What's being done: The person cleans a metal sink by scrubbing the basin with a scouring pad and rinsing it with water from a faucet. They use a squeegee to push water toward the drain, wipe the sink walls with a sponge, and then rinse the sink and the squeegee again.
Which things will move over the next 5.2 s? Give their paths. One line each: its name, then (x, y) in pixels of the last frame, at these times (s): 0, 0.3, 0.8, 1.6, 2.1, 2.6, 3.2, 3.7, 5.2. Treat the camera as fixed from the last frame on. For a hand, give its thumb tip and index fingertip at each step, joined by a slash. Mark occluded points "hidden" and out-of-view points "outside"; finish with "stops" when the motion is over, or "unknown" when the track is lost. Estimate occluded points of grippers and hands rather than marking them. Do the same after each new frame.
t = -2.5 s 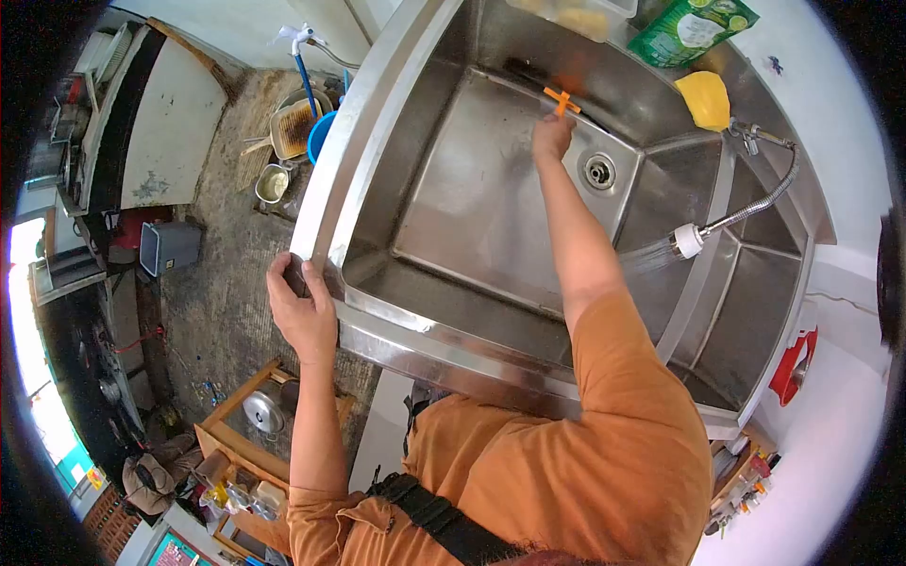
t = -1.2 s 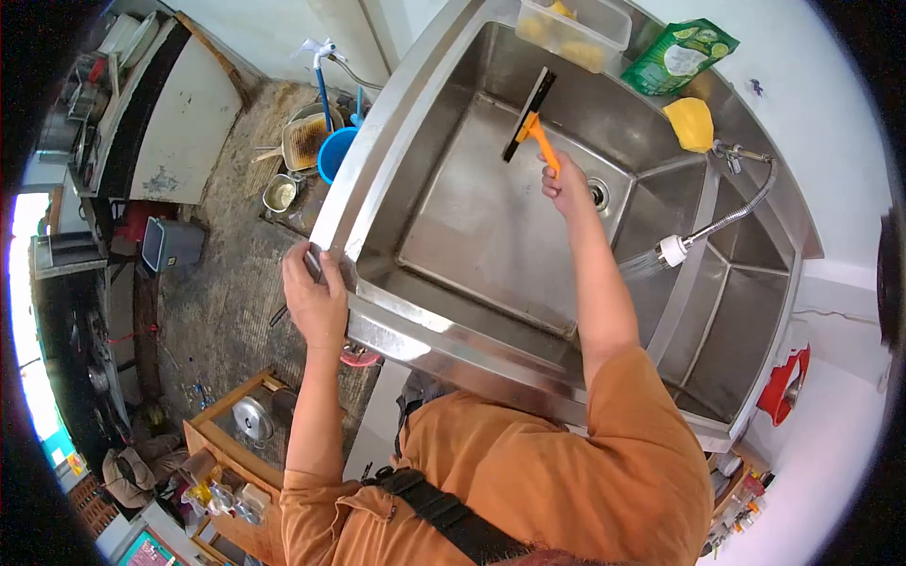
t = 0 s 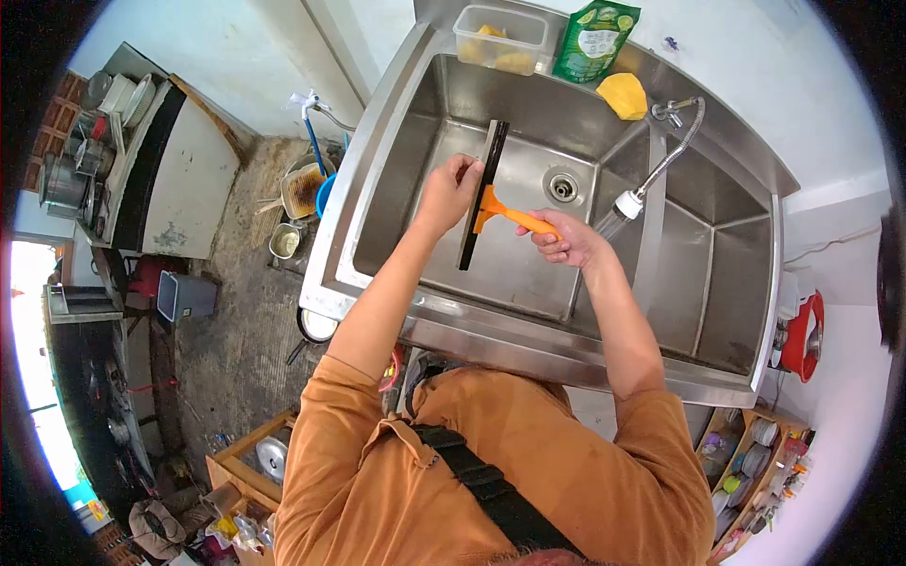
orange squeegee with black blade: (488, 205) (512, 185) (534, 150) (499, 174) (501, 165) (503, 173) (505, 172) (491, 137) (498, 224)
left hand: (480, 164)/(476, 170) (454, 180)/(448, 181) (394, 259)/(390, 259) (391, 258)/(387, 258) (389, 258)/(386, 259) (389, 255)/(386, 259) (389, 255)/(386, 259) (389, 253)/(385, 259) (401, 265)/(393, 271)
right hand: (532, 213)/(521, 233) (544, 198)/(533, 209) (524, 159)/(540, 145) (496, 186)/(503, 173) (492, 192)/(494, 169) (498, 197)/(512, 178) (495, 189)/(512, 171) (479, 149)/(495, 133) (650, 250)/(644, 254)

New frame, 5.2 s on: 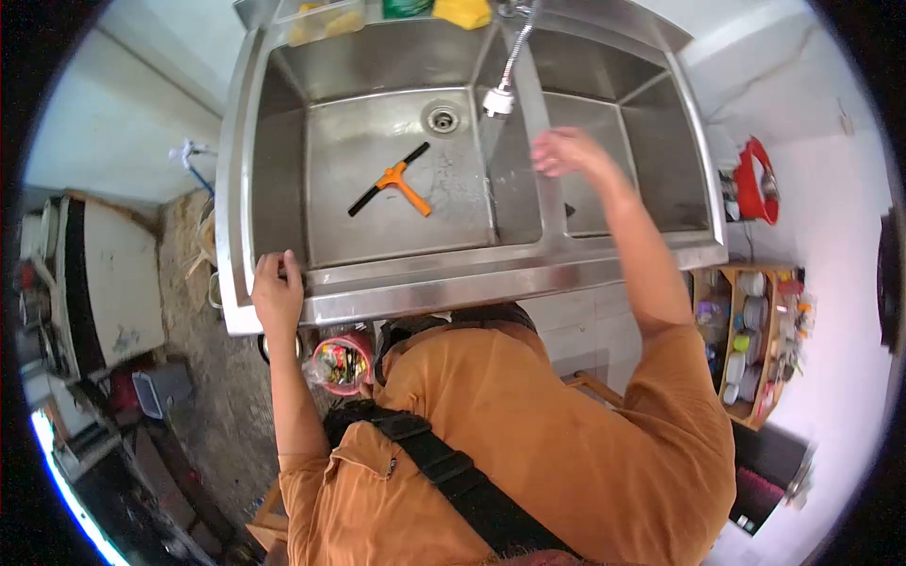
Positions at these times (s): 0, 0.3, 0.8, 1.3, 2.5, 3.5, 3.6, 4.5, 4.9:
grey steel-wool scouring pad: (569, 211) (565, 194) (575, 191) (460, 178) (347, 116) (313, 108) (321, 105) (301, 84) (453, 58)
left hand: (289, 253)/(286, 262) (288, 248)/(285, 256) (274, 252)/(273, 256) (251, 268)/(247, 266) (251, 261)/(251, 258) stops
right hand: (538, 135)/(535, 143) (556, 199)/(562, 193) (550, 191)/(555, 178) (467, 190)/(476, 176) (354, 127)/(359, 117) (314, 124)/(310, 108) (324, 122)/(321, 107) (315, 71)/(315, 69) (419, 81)/(427, 77)

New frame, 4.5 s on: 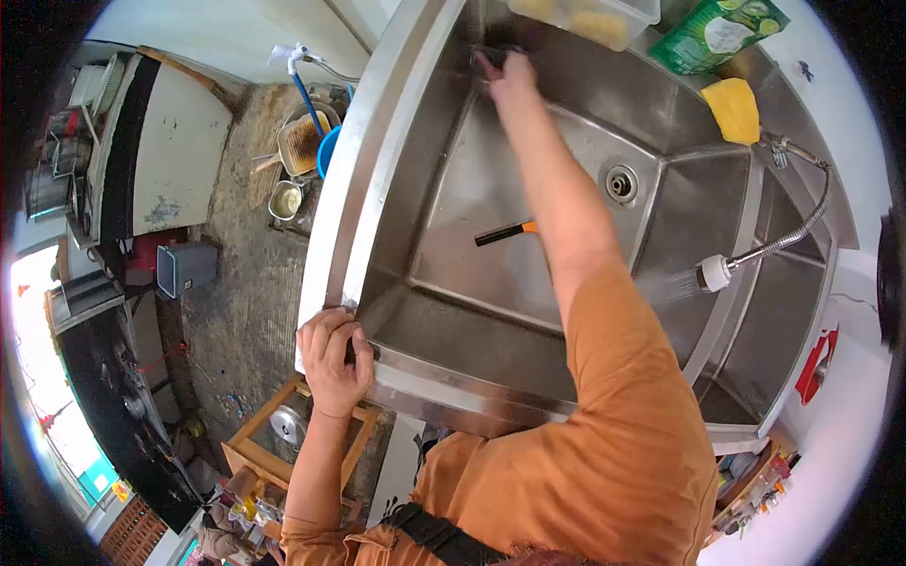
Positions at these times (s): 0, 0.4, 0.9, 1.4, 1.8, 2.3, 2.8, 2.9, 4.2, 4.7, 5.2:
grey steel-wool scouring pad: (491, 61) (680, 141) (570, 102) (459, 149) (497, 139) (506, 156) (585, 130) (623, 146) (419, 286) (503, 193) (479, 191)
right hand: (511, 48)/(511, 44) (624, 132)/(633, 131) (574, 108)/(589, 108) (450, 177)/(451, 169) (491, 154)/(493, 139) (500, 174)/(505, 154) (579, 143)/(584, 123) (614, 157)/(625, 139) (424, 294)/(433, 290) (511, 212)/(511, 199) (474, 223)/(478, 203)

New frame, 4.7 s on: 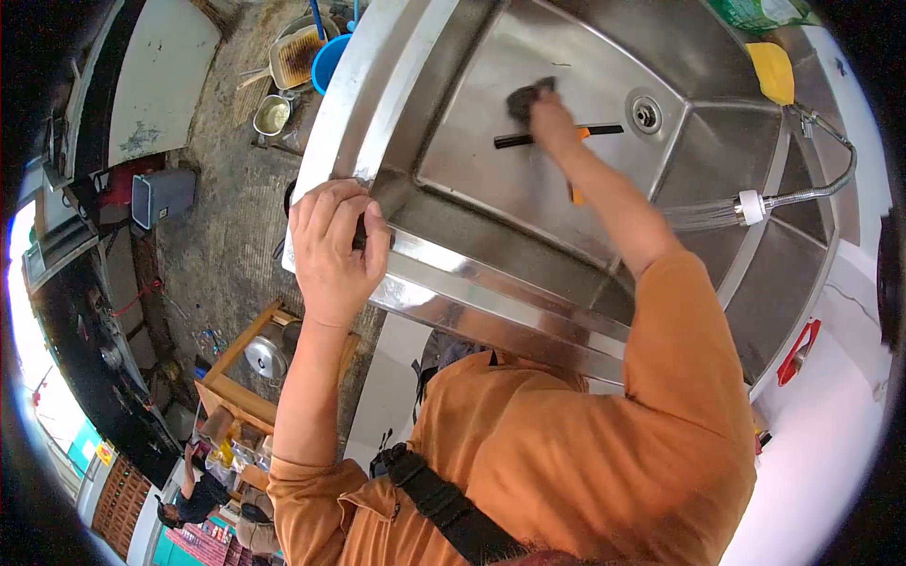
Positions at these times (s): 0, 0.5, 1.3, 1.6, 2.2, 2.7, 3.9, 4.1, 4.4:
grey steel-wool scouring pad: (528, 99) (504, 93) outside (461, 56) outside (445, 88) (591, 271) (647, 304) (679, 265)
left hand: (370, 206)/(367, 205) (371, 205)/(370, 204) (374, 205)/(374, 199) (374, 201)/(373, 199) (372, 202)/(374, 198) (374, 203)/(373, 203) (373, 222)/(364, 224) stops
right hand: (536, 119)/(535, 108) (495, 124)/(500, 107) outside/(487, 3) (462, 47)/(454, 57) outside (444, 81)/(452, 82) (593, 282)/(594, 275) (642, 310)/(644, 301) (692, 256)/(694, 249)

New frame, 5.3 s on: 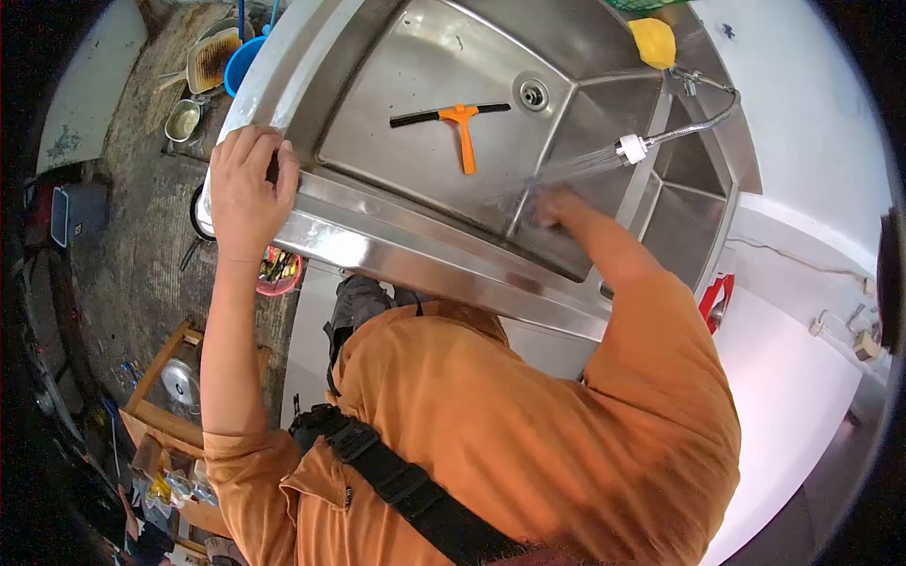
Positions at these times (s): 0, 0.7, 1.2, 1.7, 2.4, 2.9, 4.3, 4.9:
grey steel-wool scouring pad: (538, 202) (539, 142) (560, 182) (520, 227) (499, 206) (591, 127) (582, 79) (503, 61)
right hand: (543, 217)/(545, 209) (538, 166)/(539, 156) (564, 189)/(568, 181) (537, 250)/(535, 249) (507, 220)/(503, 214) (560, 156)/(572, 136) (570, 105)/(577, 92) (508, 73)/(513, 58)

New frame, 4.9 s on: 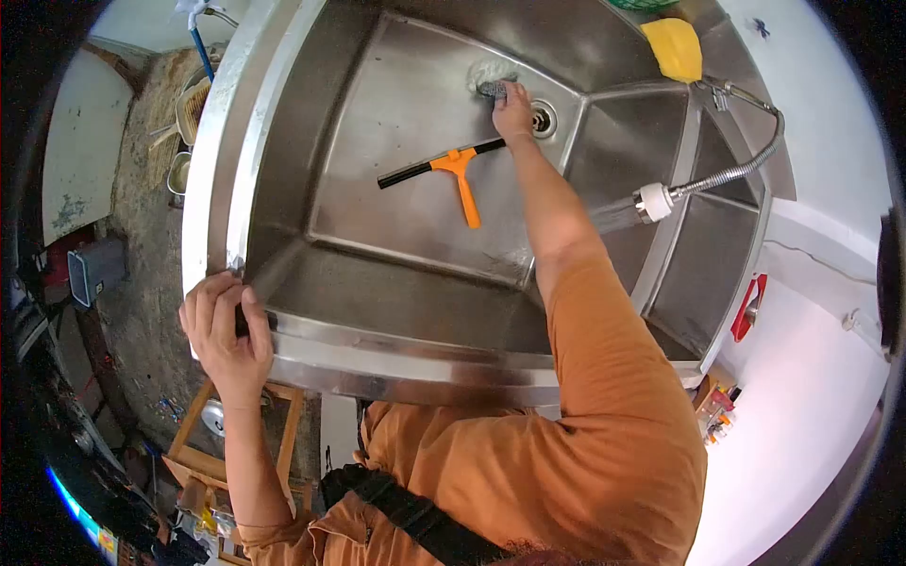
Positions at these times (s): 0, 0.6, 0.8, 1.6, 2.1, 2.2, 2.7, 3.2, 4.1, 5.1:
grey steel-wool scouring pad: (494, 89) (556, 209) (571, 220) (591, 245) (695, 313) (682, 301) (645, 312) hidden hidden hidden
flexible faucet with white spray head: (653, 202) (653, 202) (653, 202) (653, 202) (653, 202) (653, 202) (652, 193) (683, 237) (692, 156) (639, 114)
left hand: (245, 292)/(242, 293) (243, 324)/(238, 327) (242, 331)/(237, 333) (249, 333)/(243, 333) (252, 334)/(244, 333) (251, 329)/(243, 329) (260, 309)/(249, 312) (564, 244)/(546, 240) (421, 179)/(417, 185) (642, 142)/(629, 93)
right hand: (504, 100)/(508, 81) (559, 188)/(548, 191) (574, 194)/(568, 187) (600, 225)/(605, 205) (701, 278)/(706, 262) (683, 271)/(685, 256) (679, 176)/(665, 173) (715, 213)/(703, 218) (741, 139)/(724, 146) (501, 150)/(517, 137)

